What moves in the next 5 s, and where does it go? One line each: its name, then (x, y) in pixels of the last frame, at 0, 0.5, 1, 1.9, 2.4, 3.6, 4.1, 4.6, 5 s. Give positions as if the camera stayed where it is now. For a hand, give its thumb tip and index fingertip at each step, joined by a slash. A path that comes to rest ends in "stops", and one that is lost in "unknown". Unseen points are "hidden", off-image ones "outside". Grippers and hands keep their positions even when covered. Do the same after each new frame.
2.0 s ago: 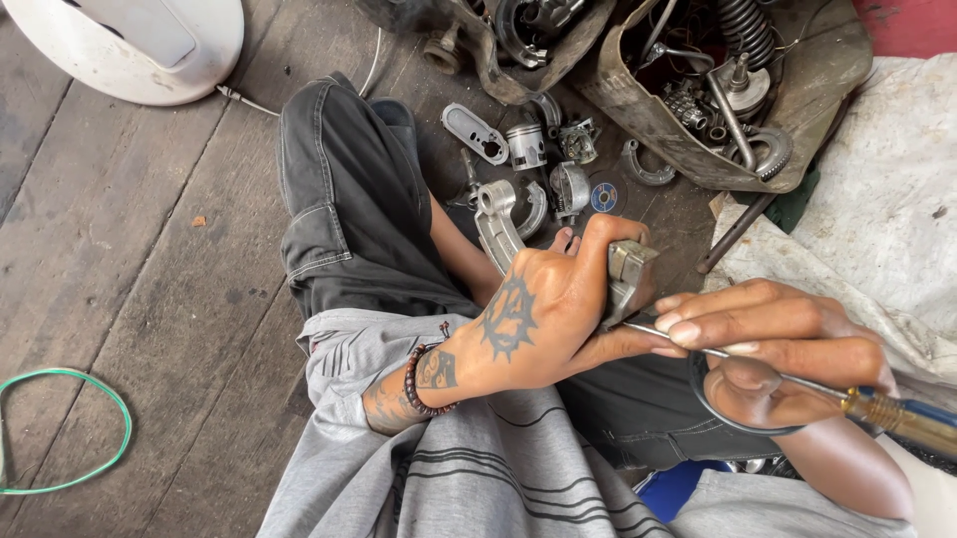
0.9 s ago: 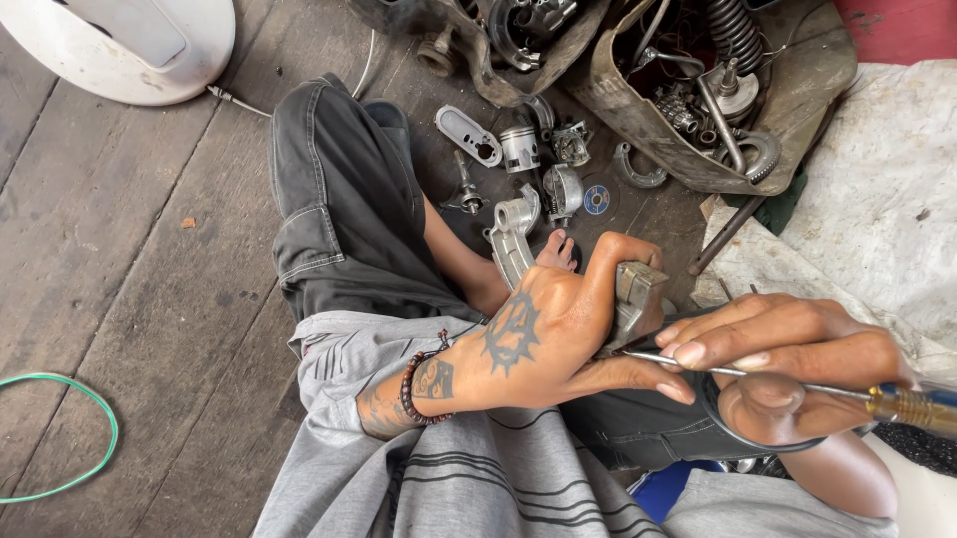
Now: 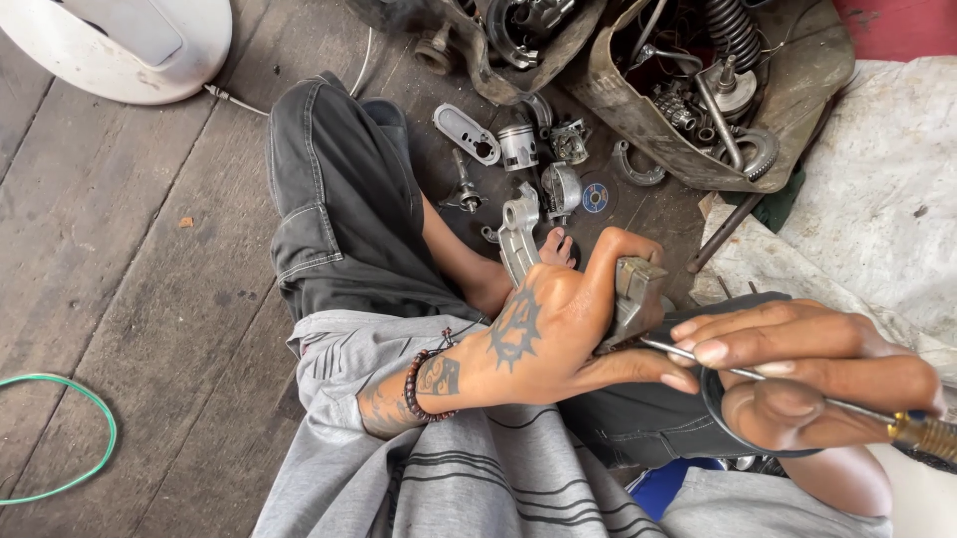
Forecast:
grey cast-metal bracket with block end: (632, 296) (633, 307) (622, 298) (606, 281) (453, 203) (572, 166) (677, 183) (235, 113) (341, 154)
screwdriver with amber and blue handle: (867, 414) (866, 405) (834, 385) (856, 374) (732, 117) (606, 161) (609, 143) (582, 142) (594, 141)
left hand: (688, 384)/(647, 256) (683, 401)/(647, 264) (678, 372)/(637, 262) (672, 359)/(614, 228) (565, 226)/(467, 174) (553, 201)/(561, 182) (471, 184)/(481, 149) (348, 130)/(309, 115) (412, 151)/(376, 138)
right hand: (840, 409)/(745, 389) (730, 407)/(722, 367) (731, 375)/(747, 365) (771, 370)/(783, 343) (695, 92)/(685, 88) (631, 178)/(722, 170) (592, 117)/(589, 109) (563, 133)/(562, 112) (573, 130)/(570, 129)

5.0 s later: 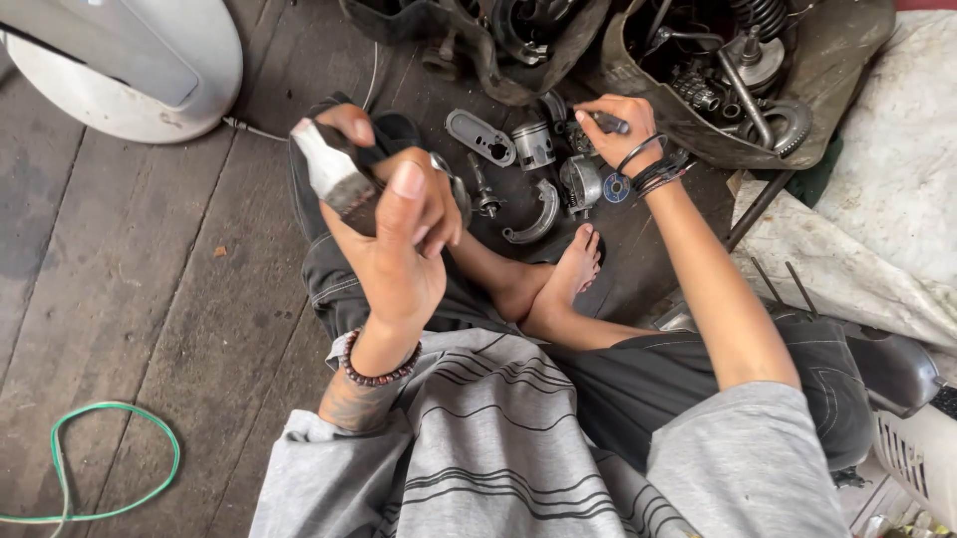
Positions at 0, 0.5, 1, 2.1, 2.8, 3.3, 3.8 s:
grey cast-metal bracket with block end: (338, 173) (385, 213) (567, 286) (497, 323) (343, 132) (364, 115) (386, 131)
screwdriver with amber and blue handle: (601, 118) (615, 97) (789, 52) (748, 156) (596, 96) (605, 105) (624, 151)
left hand: (405, 164)/(371, 152) (446, 210)/(421, 174) (637, 355)/(607, 239) (610, 350)/(532, 282) (445, 139)/(382, 124) (453, 117)/(400, 109) (475, 132)/(423, 119)
right hand: (578, 109)/(575, 108) (596, 80)/(587, 78) (719, 62)/(704, 56) (701, 140)/(659, 136) (570, 84)/(562, 78) (579, 87)/(570, 83) (600, 142)/(586, 137)

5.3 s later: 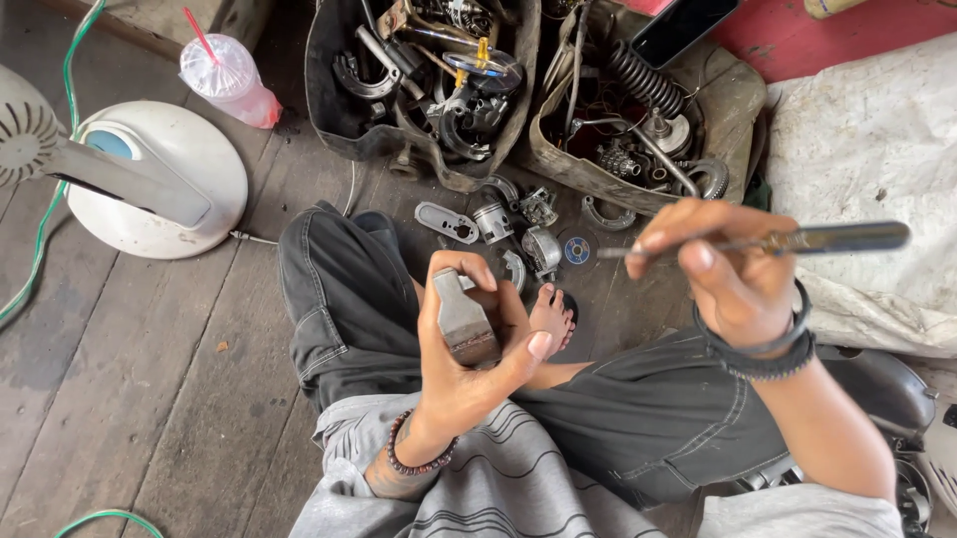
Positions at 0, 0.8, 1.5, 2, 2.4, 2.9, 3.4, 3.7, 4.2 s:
grey cast-metal bracket with block end: (464, 320) (252, 248) (276, 222) (308, 211) (305, 208) (464, 238) (555, 318) (554, 337) (558, 342)
screwdriver with amber and blue handle: (770, 242) (552, 188) (573, 217) (552, 182) (567, 187) (601, 169) (746, 301) (719, 329) (715, 383)
left hand: (546, 326)/(489, 291) (321, 234)/(283, 230) (340, 213)/(305, 213) (369, 203)/(335, 202) (368, 203)/(333, 202) (518, 251)/(486, 219) (601, 337)/(571, 285) (593, 364)/(570, 301) (593, 371)/(568, 298)
right hand: (686, 246)/(651, 242) (527, 174)/(523, 168) (545, 204)/(541, 203) (528, 168)/(522, 165) (542, 178)/(535, 176) (560, 160)/(556, 155) (655, 334)/(640, 322) (618, 354)/(605, 346) (604, 383)/(589, 365)

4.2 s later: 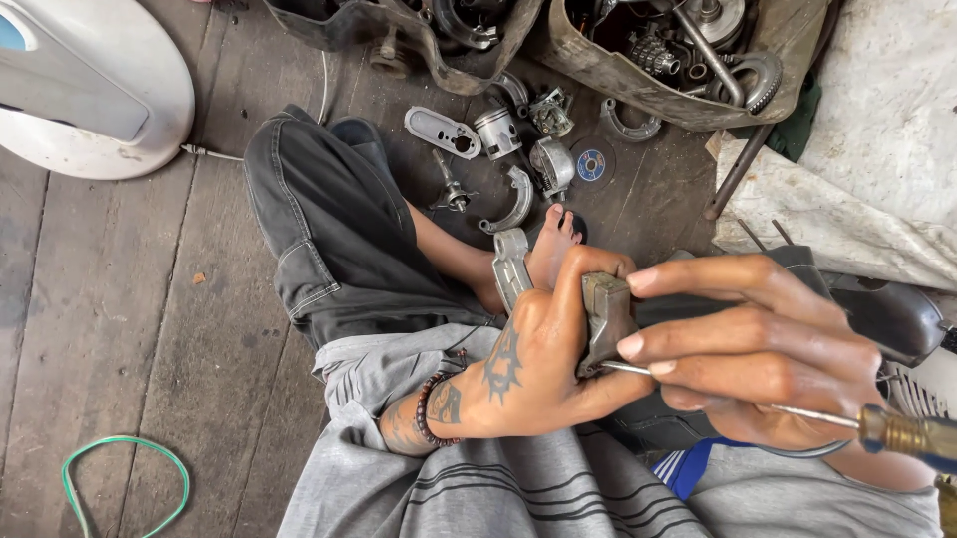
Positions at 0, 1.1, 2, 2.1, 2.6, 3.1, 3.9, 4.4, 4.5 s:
grey cast-metal bracket with block end: (607, 321) (618, 347) (625, 337) (618, 336) (613, 338) (620, 351) (619, 351) (624, 354) (617, 348)
screwdriver with amber and blue handle: (852, 424) (882, 437) (894, 435) (879, 423) (861, 473) (867, 484) (837, 402) (832, 395) (831, 405)
left hand: (650, 358)/(624, 267) (667, 404)/(642, 302) (652, 382)/(643, 309) (648, 384)/(642, 302) (644, 388)/(626, 294) (654, 404)/(639, 311) (660, 408)/(632, 307) (662, 409)/(636, 311) (655, 403)/(633, 306)
right hand: (682, 399)/(660, 370) (816, 449)/(703, 417) (757, 426)/(696, 380) (722, 419)/(692, 387) (737, 463)/(687, 408) (732, 461)/(704, 403) (801, 424)/(726, 400) (748, 417)/(718, 391) (798, 427)/(721, 391)

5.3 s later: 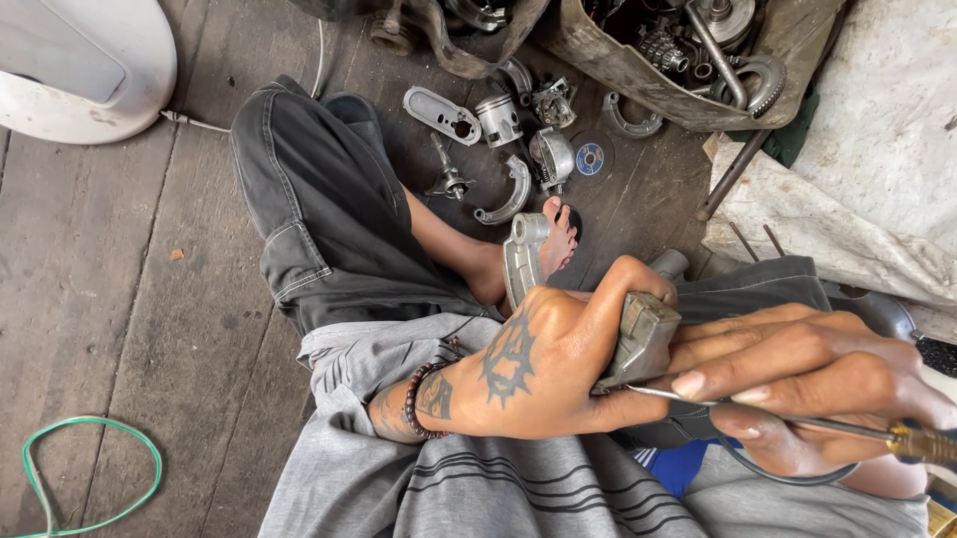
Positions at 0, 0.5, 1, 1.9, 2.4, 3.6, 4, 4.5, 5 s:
grey cast-metal bracket with block end: (640, 342) (645, 342) (639, 339) (642, 339) (636, 325) (641, 328) (638, 330) (643, 326) (629, 313)
screwdriver with amber and blue handle: (867, 433) (890, 430) (865, 414) (882, 432) (861, 412) (853, 405) (866, 434) (878, 418) (878, 344)
left hand: (674, 397)/(652, 296) (673, 398)/(659, 306) (677, 389)/(650, 295) (671, 387)/(650, 293) (673, 366)/(640, 281) (665, 365)/(646, 282) (662, 371)/(643, 292) (653, 378)/(652, 284) (648, 353)/(641, 271)
right hand: (736, 417)/(750, 400) (758, 411)/(738, 397) (768, 416)/(755, 386) (741, 418)/(728, 395) (717, 393)/(758, 383) (745, 405)/(745, 375) (719, 391)/(749, 398) (725, 365)/(716, 391) (772, 319)/(752, 337)

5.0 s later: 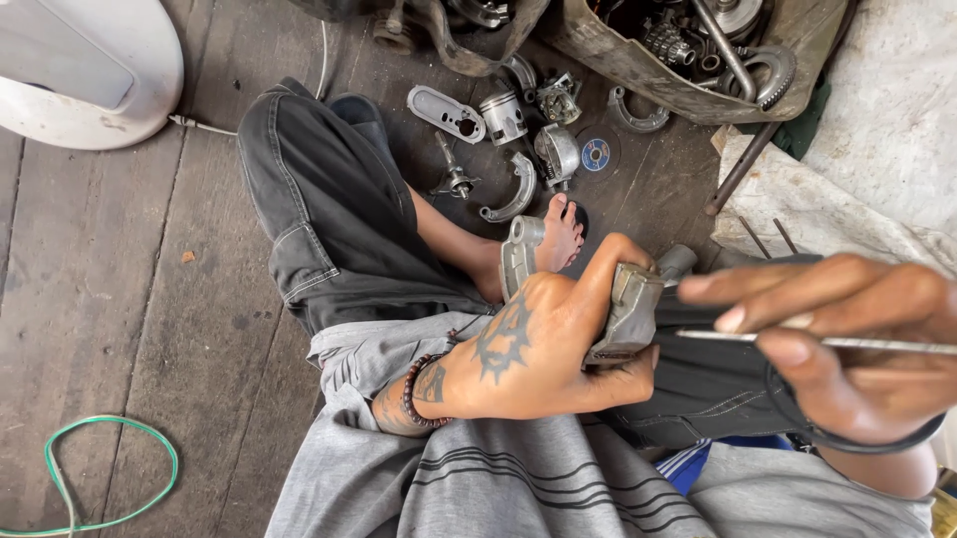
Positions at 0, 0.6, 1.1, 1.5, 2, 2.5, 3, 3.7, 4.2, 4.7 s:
grey cast-metal bracket with block end: (628, 314) (440, 245) (430, 217) (445, 209) (446, 208) (460, 214) (444, 216) (444, 220) (452, 219) (444, 217)
screwdriver with amber and blue handle: (882, 345) outside (587, 58) (583, 66) (592, 64) (571, 83) (573, 91) (568, 80) (564, 81) (585, 79)
left hand: (648, 355)/(640, 271) (514, 271)/(466, 225) (501, 239)/(453, 197) (514, 229)/(467, 187) (514, 232)/(469, 188) (525, 238)/(485, 187) (515, 239)/(470, 193) (513, 242)/(469, 195) (519, 242)/(479, 192) (515, 243)/(467, 200)
right hand: (774, 319)/(754, 337) outside (554, 38)/(552, 51) (548, 49)/(552, 62) (552, 49)/(558, 60) (539, 60)/(539, 54) (545, 72)/(542, 71) (539, 61)/(534, 55) (540, 61)/(532, 55) (559, 66)/(545, 61)

